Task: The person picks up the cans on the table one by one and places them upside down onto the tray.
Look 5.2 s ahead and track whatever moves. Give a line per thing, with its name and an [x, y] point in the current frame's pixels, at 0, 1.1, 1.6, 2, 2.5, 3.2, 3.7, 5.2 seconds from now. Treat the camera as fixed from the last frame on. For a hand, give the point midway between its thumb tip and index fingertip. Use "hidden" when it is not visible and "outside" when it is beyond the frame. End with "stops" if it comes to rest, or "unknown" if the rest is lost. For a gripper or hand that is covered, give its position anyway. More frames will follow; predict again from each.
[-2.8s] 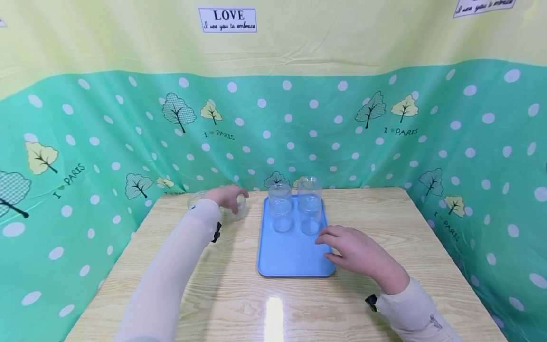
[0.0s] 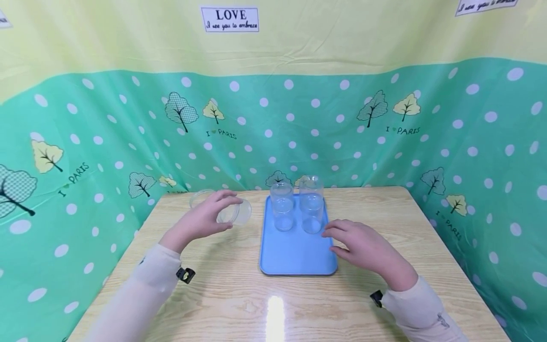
short clear plastic jar: [237, 213] [248, 217] [250, 218] [253, 220] [260, 222] [275, 228] [280, 232] [290, 244]
left hand: [233, 215] [244, 223] [245, 225] [246, 226] [252, 228] [264, 234] [270, 239] [281, 247]
right hand: [324, 245] [325, 239] [325, 237] [324, 237] [323, 230] [317, 229] [311, 236] [300, 250]

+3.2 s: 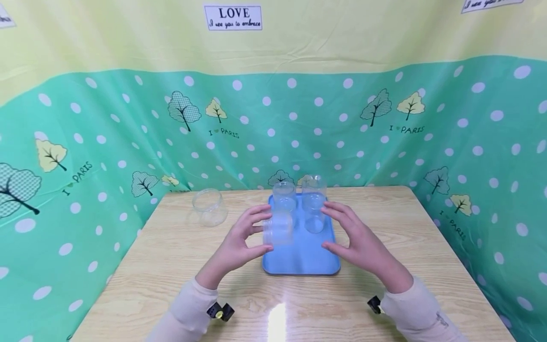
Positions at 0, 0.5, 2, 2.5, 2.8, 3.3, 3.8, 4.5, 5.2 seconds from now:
short clear plastic jar: [278, 228] [284, 232] [294, 243] [294, 243] [294, 243] [293, 243] [294, 243] [296, 242] [298, 237]
left hand: [268, 234] [274, 238] [284, 247] [285, 247] [285, 248] [284, 247] [283, 247] [279, 246] [275, 243]
right hand: [320, 229] [314, 235] [304, 250] [304, 252] [304, 251] [303, 251] [304, 252] [305, 250] [309, 245]

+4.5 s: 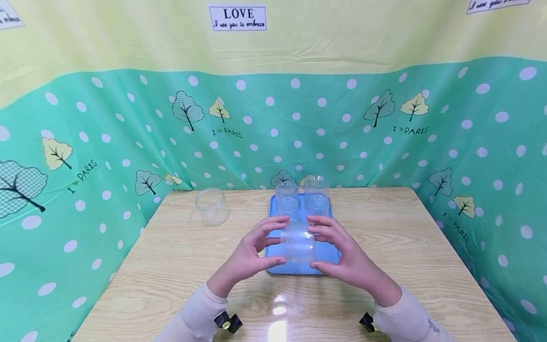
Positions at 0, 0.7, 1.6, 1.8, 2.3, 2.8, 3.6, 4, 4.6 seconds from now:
short clear plastic jar: [298, 242] [300, 237] [313, 226] [313, 224] [313, 225] [313, 227] [316, 234] [317, 237] [318, 240]
right hand: [308, 249] [312, 245] [318, 230] [317, 227] [312, 227] [309, 229] [311, 237] [310, 240] [312, 242]

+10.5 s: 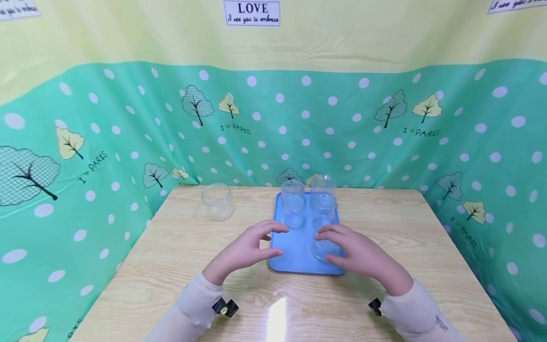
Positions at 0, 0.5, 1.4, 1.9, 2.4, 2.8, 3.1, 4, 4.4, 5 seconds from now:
left hand: [283, 244] [283, 243] [277, 227] [275, 212] [262, 201] [251, 195] [244, 193] [230, 193] [225, 196] [223, 197]
right hand: [317, 251] [319, 253] [319, 255] [318, 259] [319, 261] stops

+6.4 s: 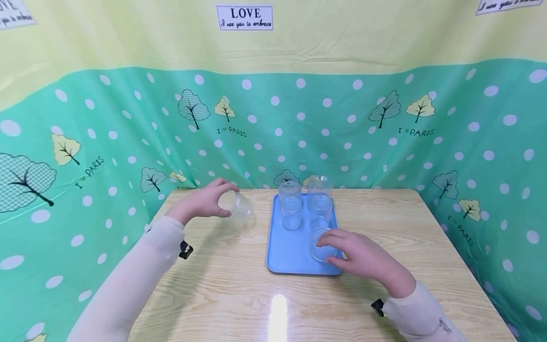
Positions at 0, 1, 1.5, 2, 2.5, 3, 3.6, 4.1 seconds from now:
larger clear plastic jar: [237, 207] [244, 202] [252, 203] [260, 207] [271, 213] [280, 215] [287, 216] [288, 218]
left hand: [231, 205] [233, 203] [237, 205] [241, 209] [249, 213] [259, 216] [267, 217] [268, 219]
right hand: [319, 257] [319, 234] [316, 229] [314, 225] [311, 222] [309, 222] [309, 222] [306, 226]

